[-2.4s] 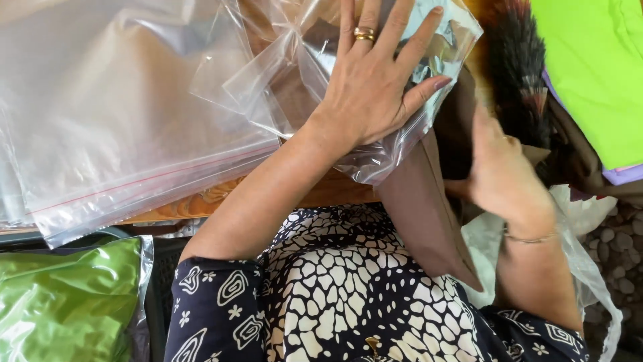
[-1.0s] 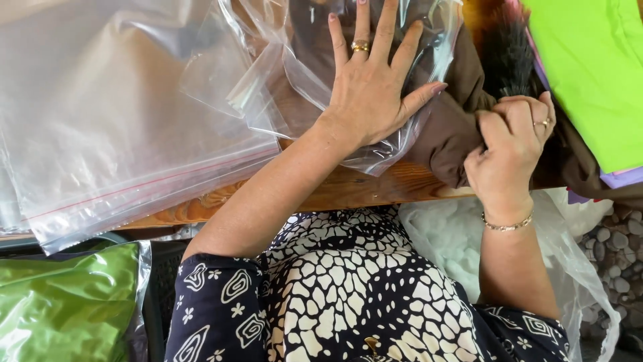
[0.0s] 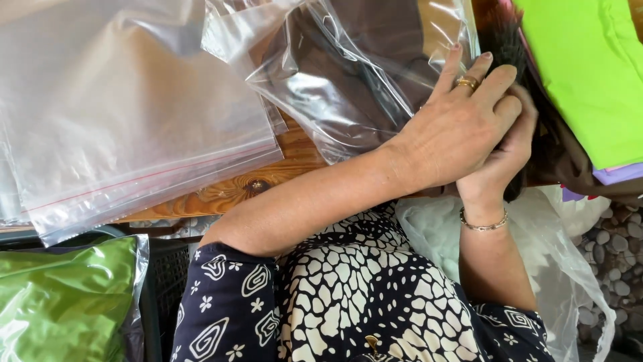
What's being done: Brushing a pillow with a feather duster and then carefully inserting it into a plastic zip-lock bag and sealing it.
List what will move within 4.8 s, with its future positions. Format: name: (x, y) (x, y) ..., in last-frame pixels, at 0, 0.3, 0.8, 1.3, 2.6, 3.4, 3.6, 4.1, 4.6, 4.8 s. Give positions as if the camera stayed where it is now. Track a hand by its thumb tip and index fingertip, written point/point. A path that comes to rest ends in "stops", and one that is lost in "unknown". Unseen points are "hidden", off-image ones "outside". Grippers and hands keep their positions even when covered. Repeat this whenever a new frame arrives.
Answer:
brown pillow: (397, 85) (404, 90) (409, 94) (431, 85) (371, 99) (354, 86) (339, 81) (356, 97) (312, 87) (312, 93)
clear plastic zip-lock bag: (357, 65) (374, 71) (369, 65) (406, 70) (345, 80) (349, 86) (349, 86) (352, 102) (336, 96) (332, 102)
left hand: (503, 110)/(500, 113) (529, 130)/(523, 48) (432, 91)/(419, 38) (470, 114)/(472, 46) (441, 113)/(434, 51) (478, 160)/(479, 96) (483, 149)/(478, 81) (449, 119)/(442, 60) (427, 92)/(413, 39) (429, 112)/(407, 57)
right hand: (498, 111)/(503, 108) (512, 106)/(537, 95) (458, 180)/(501, 110) (481, 144)/(496, 157) (452, 162)/(484, 111) (461, 128)/(468, 112) (491, 127)/(501, 109) (508, 137)/(452, 115) (458, 129)/(413, 99) (381, 191)/(396, 189)

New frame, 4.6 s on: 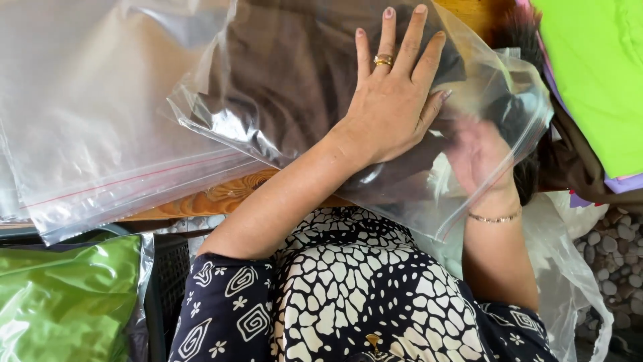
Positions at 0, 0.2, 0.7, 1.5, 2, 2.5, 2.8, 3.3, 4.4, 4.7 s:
brown pillow: (332, 85) (329, 91) (327, 83) (342, 90) (346, 86) (358, 93) (389, 85) (349, 102) stops
clear plastic zip-lock bag: (357, 96) (349, 100) (348, 97) (357, 100) (365, 96) (372, 103) (403, 96) (364, 108) (354, 106) (358, 109)
left hand: (449, 95)/(439, 39) (451, 115)/(430, 57) (483, 138)/(471, 81) (448, 151)/(442, 93) (445, 139)/(447, 91) (372, 98)/(346, 56) (325, 82)/(346, 80) (381, 88)/(362, 24) (457, 99)/(461, 45) (460, 113)/(476, 52)
right hand: (488, 136)/(440, 102) (395, 193)/(410, 192) (405, 169)/(399, 137) (379, 193)/(387, 177) (509, 147)/(490, 112) (442, 108)/(455, 100) (480, 87)/(504, 80) (434, 82)/(437, 64) (475, 43)/(465, 46) (457, 66)/(462, 37)

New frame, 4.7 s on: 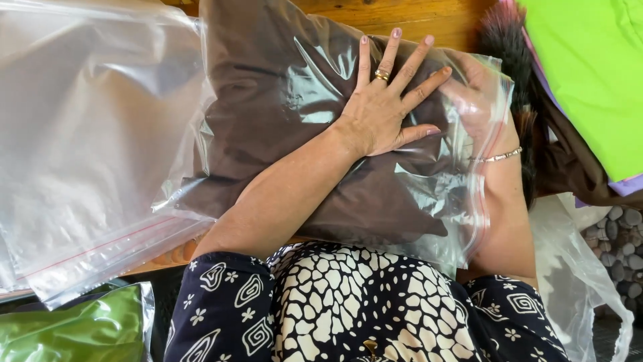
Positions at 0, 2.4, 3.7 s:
right hand: (433, 82)/(436, 50) (367, 130)/(397, 68) (353, 137)/(384, 93)

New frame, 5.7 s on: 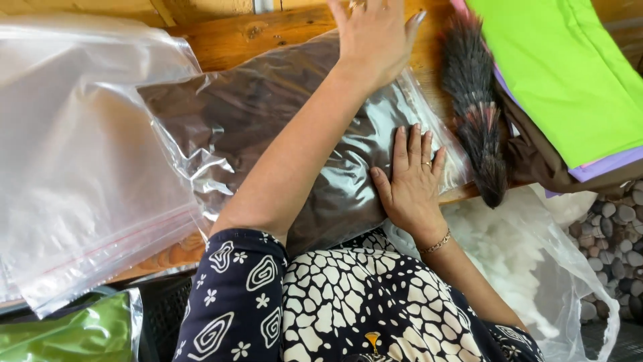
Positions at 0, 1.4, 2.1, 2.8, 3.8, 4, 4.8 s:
brown pillow: (296, 146) (295, 142) (303, 135) (307, 128) (304, 123) stops
clear plastic zip-lock bag: (306, 144) (305, 138) (309, 131) (312, 125) (309, 120) stops
right hand: (374, 168)/(402, 129) (382, 72)/(413, 16) (396, 35)/(406, 35) (398, 25)/(398, 47) (394, 30)/(399, 37) (392, 30)/(398, 38) (393, 24)/(399, 18)

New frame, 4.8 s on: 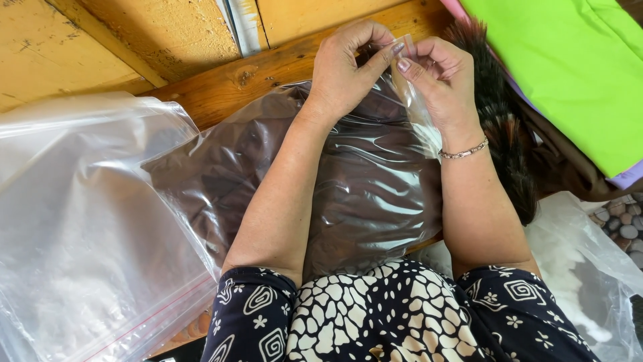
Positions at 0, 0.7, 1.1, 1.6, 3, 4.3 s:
left hand: (395, 49)/(388, 52) (399, 56)/(391, 62) (395, 57)/(388, 64) (391, 60)/(392, 64) (388, 64)/(381, 69) (383, 66)/(373, 62)
right hand: (394, 63)/(399, 56) (394, 63)/(402, 64) (391, 65)/(398, 63) (396, 63)/(398, 65) (390, 71)/(397, 74) (395, 77)/(402, 83)

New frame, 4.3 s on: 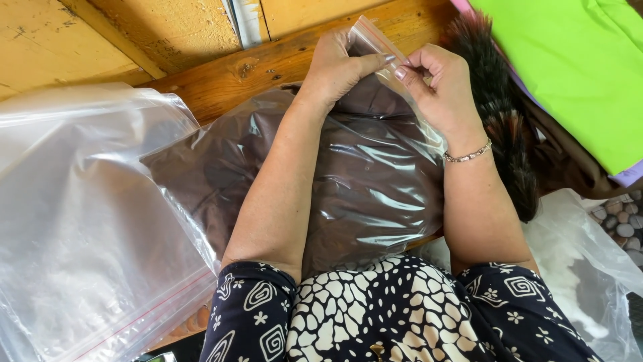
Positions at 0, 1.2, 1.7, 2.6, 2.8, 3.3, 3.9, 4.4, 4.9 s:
left hand: (387, 59)/(377, 56) (371, 27)/(350, 50) (374, 23)/(357, 44) (357, 27)/(339, 28) (405, 90)/(467, 38) (424, 121)/(416, 124) (417, 121)/(423, 111) (458, 164)/(453, 162) (463, 163)/(452, 165)
right hand: (398, 71)/(405, 78) (405, 80)/(415, 91) (432, 109)/(442, 121) (472, 142)/(470, 146) (464, 142)/(458, 134) (460, 142)/(461, 146) (491, 168)/(496, 176) (486, 183)/(496, 186) (491, 179)/(508, 188)

